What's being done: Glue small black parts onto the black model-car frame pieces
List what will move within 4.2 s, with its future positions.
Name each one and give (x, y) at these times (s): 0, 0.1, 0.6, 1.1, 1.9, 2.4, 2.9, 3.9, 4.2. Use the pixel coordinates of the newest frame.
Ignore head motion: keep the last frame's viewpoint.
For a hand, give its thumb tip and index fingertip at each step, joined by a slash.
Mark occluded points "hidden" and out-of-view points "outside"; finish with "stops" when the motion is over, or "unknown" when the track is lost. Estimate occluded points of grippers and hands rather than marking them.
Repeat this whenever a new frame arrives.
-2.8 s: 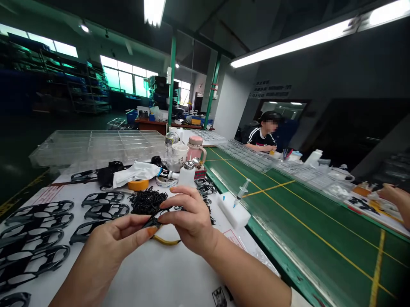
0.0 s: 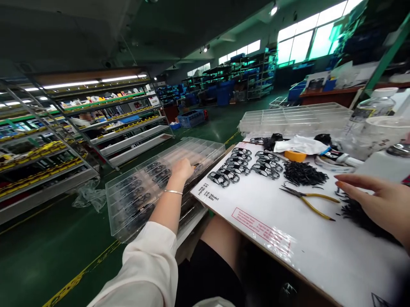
black model-car frame: (219, 179) (219, 179) (219, 181) (230, 173) (324, 203) (325, 210) stops
glue syringe with blue tip: outside outside outside outside outside (403, 187) (379, 188) stops
left hand: (196, 166)/(191, 166) (198, 167)/(196, 165) (213, 186)/(220, 175) (231, 176)/(231, 170) (335, 211)/(341, 208) (335, 216)/(335, 207) (332, 217)/(335, 210) stops
right hand: (333, 185)/(340, 180) (334, 187)/(339, 182) (350, 178)/(346, 175) unknown

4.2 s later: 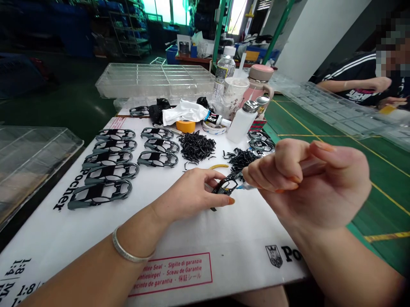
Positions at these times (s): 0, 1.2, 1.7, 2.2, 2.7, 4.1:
black model-car frame: (225, 186) (225, 187) (238, 194) (248, 196) stops
glue syringe with blue tip: (288, 171) hidden (351, 142) (368, 155) (371, 159) (359, 163)
left hand: (237, 202)/(230, 187) (238, 204)/(231, 182) (221, 192)/(233, 179) (232, 189)/(241, 191) stops

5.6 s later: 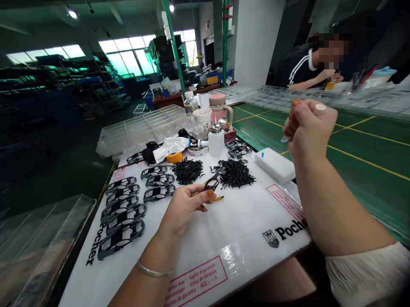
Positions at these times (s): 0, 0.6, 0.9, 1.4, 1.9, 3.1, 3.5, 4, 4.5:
black model-car frame: (212, 182) (203, 176) (200, 176) (199, 176) (184, 170) (198, 182) (199, 184) (200, 179) (203, 178)
glue syringe with blue tip: (298, 126) (284, 142) stops
small black plastic part: hidden hidden hidden (232, 173) (207, 156) (205, 180) (205, 183) (204, 182) (204, 180)
left hand: (216, 191)/(215, 192) (201, 186)/(197, 182) (199, 183)/(195, 182) (201, 182)/(192, 180) (191, 176)/(177, 171) (206, 191)/(188, 167) (207, 193)/(189, 166) (203, 188)/(186, 165) (205, 189)/(188, 166)
right hand: (295, 101)/(300, 119) (304, 124)/(310, 110) (240, 184)/(237, 188) (239, 174)/(232, 174) (209, 158)/(206, 154) (209, 177)/(207, 182) (209, 179)/(209, 185) (207, 180)/(202, 180) (210, 177)/(202, 181)

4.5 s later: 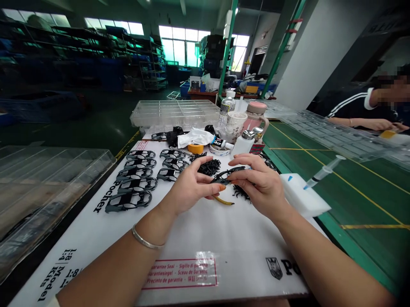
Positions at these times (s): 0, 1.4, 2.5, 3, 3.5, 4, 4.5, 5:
black model-car frame: (227, 176) (231, 181) (227, 182) (233, 184) (230, 182) (232, 186) stops
small black plastic part: hidden (251, 158) (232, 174) (233, 175) (231, 173) (231, 180) stops
left hand: (227, 186)/(213, 159) (214, 182)/(227, 174) (217, 183)/(228, 179) (218, 184)/(231, 182) (217, 183)/(230, 180) (220, 187)/(232, 185) stops
right hand: (236, 177)/(228, 178) (254, 157)/(251, 157) (236, 173)/(234, 172) (237, 177)/(235, 170) (234, 177)/(231, 175) (237, 181)/(234, 183) stops

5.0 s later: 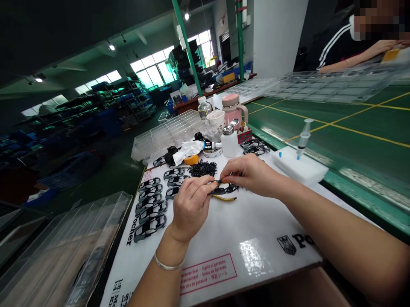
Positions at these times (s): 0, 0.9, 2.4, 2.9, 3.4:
black model-car frame: (220, 188) (214, 182) (206, 178) stops
left hand: (210, 191)/(217, 186) (212, 185)/(208, 181) unknown
right hand: (224, 180)/(221, 182) (219, 181)/(218, 181) (209, 182)/(208, 166) (210, 181)/(209, 167) (212, 182)/(213, 173)

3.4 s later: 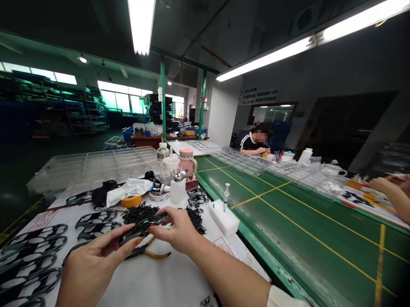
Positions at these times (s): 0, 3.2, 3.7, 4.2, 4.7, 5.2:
black model-car frame: hidden outside outside (120, 235) (144, 240) (147, 246)
glue syringe with blue tip: (226, 195) hidden hidden (221, 195) (203, 192) (184, 222)

